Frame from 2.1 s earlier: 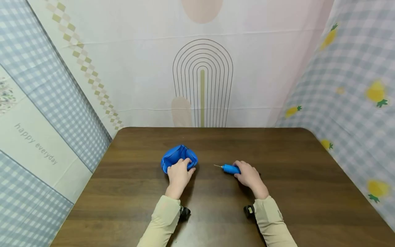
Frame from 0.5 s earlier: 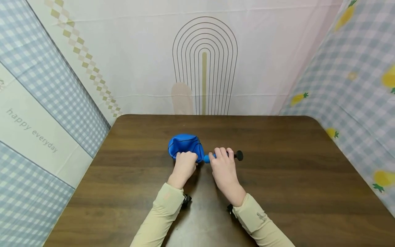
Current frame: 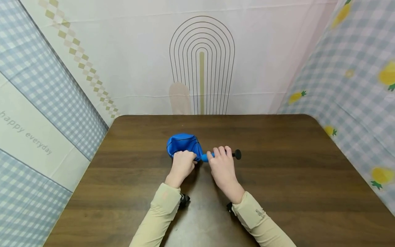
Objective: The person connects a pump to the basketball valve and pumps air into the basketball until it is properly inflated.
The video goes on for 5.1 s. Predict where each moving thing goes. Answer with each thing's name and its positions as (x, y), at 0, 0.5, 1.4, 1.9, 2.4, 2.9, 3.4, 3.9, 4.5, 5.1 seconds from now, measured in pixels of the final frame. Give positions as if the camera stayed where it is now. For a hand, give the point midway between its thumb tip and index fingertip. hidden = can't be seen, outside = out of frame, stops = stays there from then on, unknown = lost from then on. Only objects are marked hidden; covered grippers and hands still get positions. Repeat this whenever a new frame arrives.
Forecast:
blue hand pump with black plunger: (218, 156) (215, 156) (208, 151) (208, 148) (208, 148) (213, 163) (216, 157) (218, 153) (214, 148) (213, 147)
left hand: (196, 160) (196, 161) (197, 153) (198, 150) (197, 150) (199, 156) (215, 156) (224, 152) (219, 147) (217, 147)
right hand: (213, 155) (209, 155) (203, 153) (203, 150) (202, 150) (211, 161) (226, 157) (229, 150) (224, 140) (239, 141)

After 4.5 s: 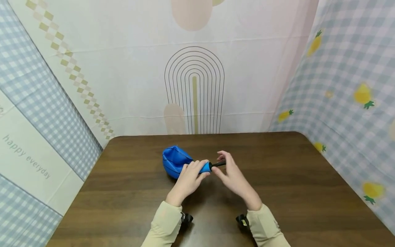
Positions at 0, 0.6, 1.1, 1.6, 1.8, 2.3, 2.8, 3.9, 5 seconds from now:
right hand: (216, 160) (231, 161) (212, 163) (223, 159) (229, 154) (212, 160) (224, 155) (222, 162) (219, 163)

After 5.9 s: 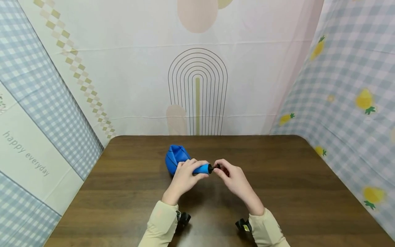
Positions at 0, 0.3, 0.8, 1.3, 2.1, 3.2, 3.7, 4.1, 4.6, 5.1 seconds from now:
blue hand pump with black plunger: (204, 169) (199, 164) (201, 164) (200, 165) (205, 169) (198, 163) (204, 167) (194, 163) (206, 168) (200, 164)
left hand: (210, 169) (202, 165) (204, 165) (204, 166) (210, 169) (202, 164) (209, 167) (199, 163) (212, 168) (201, 165)
right hand: (215, 168) (226, 163) (235, 161) (234, 161) (217, 167) (229, 159) (215, 164) (227, 160) (217, 165) (233, 159)

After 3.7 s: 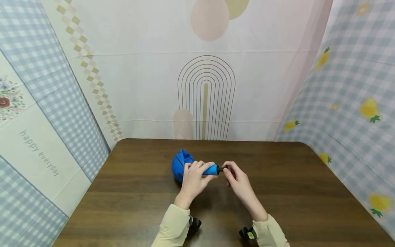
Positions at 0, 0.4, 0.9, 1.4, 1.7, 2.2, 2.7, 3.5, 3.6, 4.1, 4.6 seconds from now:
blue hand pump with black plunger: (212, 170) (203, 165) (214, 172) (209, 167) (209, 170) (216, 171) (210, 166) (208, 165) (209, 166) (214, 169) (212, 168)
left hand: (217, 170) (207, 167) (221, 172) (209, 168) (210, 171) (219, 172) (211, 167) (208, 166) (210, 167) (216, 170) (213, 169)
right hand: (224, 168) (236, 163) (226, 168) (242, 163) (241, 166) (229, 169) (236, 165) (241, 161) (239, 163) (231, 166) (240, 163)

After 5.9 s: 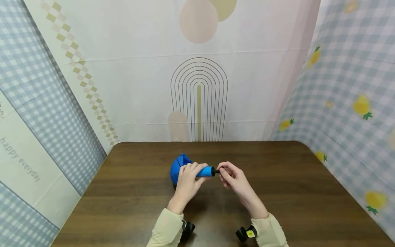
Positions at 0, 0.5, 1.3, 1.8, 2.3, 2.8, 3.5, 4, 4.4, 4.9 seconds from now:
blue hand pump with black plunger: (207, 172) (203, 167) (198, 168) (207, 173) (199, 169) (206, 173) (202, 169) (207, 172) (200, 169) (203, 172)
left hand: (211, 171) (204, 168) (200, 168) (210, 173) (202, 171) (209, 173) (205, 170) (209, 173) (203, 170) (208, 172)
right hand: (221, 169) (233, 163) (232, 162) (224, 166) (231, 164) (221, 169) (228, 164) (223, 169) (227, 168) (216, 172)

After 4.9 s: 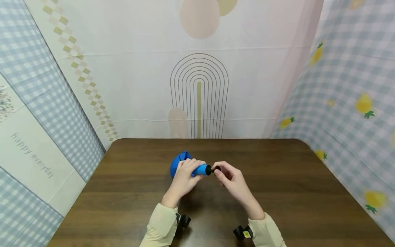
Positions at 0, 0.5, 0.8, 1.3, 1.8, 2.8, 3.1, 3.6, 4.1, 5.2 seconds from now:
blue hand pump with black plunger: (203, 169) (200, 168) (204, 171) (199, 162) (206, 166) (208, 166) (202, 162) (205, 164) (193, 161) (203, 163)
left hand: (208, 170) (204, 168) (210, 171) (203, 164) (211, 166) (212, 166) (204, 164) (208, 164) (197, 161) (206, 163)
right hand: (216, 170) (223, 168) (214, 172) (228, 165) (216, 165) (217, 165) (223, 164) (216, 166) (218, 166) (224, 163)

